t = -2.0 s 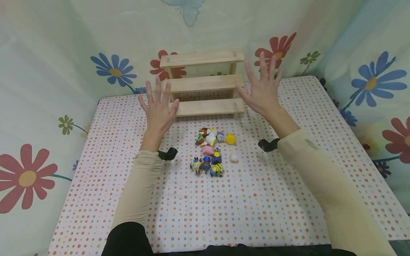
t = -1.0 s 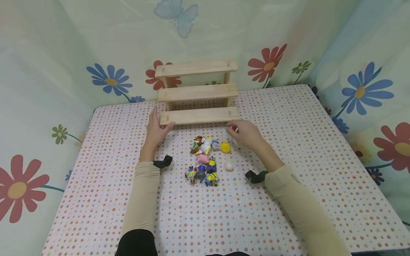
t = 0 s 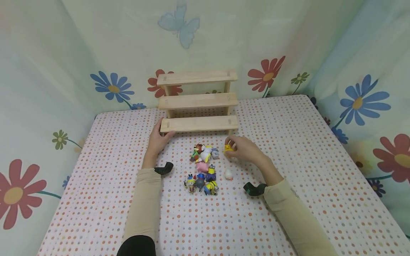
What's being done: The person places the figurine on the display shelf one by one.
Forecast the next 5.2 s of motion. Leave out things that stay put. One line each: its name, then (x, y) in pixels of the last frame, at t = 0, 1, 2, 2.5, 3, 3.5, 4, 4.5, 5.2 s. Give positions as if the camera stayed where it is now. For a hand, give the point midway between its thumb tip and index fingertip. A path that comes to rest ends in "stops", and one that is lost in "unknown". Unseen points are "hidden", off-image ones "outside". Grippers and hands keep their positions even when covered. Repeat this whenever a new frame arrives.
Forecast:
yellow duck figurine: (228, 148) (228, 120) (229, 124) stops
small round white figurine: (229, 175) (229, 175) (229, 175) (228, 173) (229, 155) (230, 147) (226, 131) (234, 106) (233, 94)
right hand: (234, 149) (239, 118) (241, 129) (234, 177) (235, 158) (234, 145) (235, 131) (241, 106) (240, 93)

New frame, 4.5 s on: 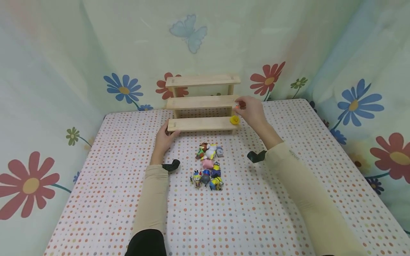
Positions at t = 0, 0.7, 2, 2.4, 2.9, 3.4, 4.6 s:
small round white figurine: (236, 107) (236, 96) (234, 94) (234, 94) (234, 95) (234, 102) (234, 98)
right hand: (244, 107) (243, 95) (244, 92) (243, 91) (244, 94) (247, 100) (227, 154)

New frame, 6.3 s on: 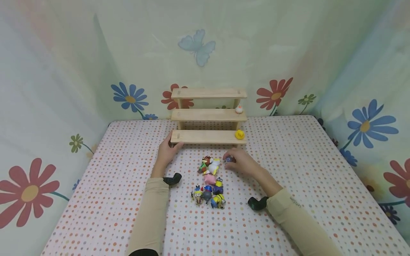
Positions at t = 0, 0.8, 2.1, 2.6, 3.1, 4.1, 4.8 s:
small blue-grey figurine: (229, 159) (228, 136) (233, 132) stops
right hand: (233, 163) (236, 137) (240, 133) (239, 133) (238, 133) (222, 170) (223, 164)

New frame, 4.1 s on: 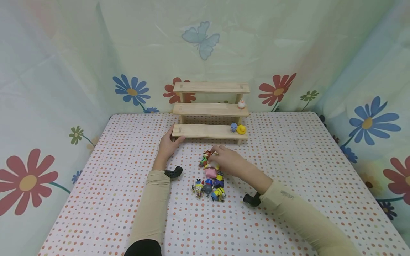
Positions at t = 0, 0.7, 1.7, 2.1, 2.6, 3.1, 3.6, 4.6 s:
yellow and white long-eared figurine: (214, 163) (217, 158) (220, 151) (219, 144) (221, 127) stops
right hand: (223, 164) (224, 159) (227, 148) (227, 143) (229, 125) stops

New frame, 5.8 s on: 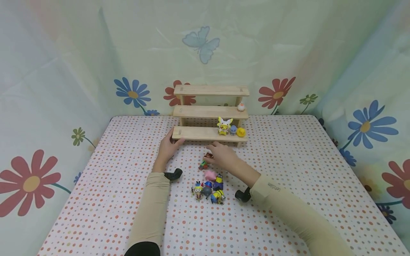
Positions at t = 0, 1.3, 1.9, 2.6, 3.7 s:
fox figurine in green shirt: (206, 161) (204, 160) (200, 136) (182, 105) (183, 104)
right hand: (214, 154) (214, 157) (206, 132) (188, 99) (191, 98)

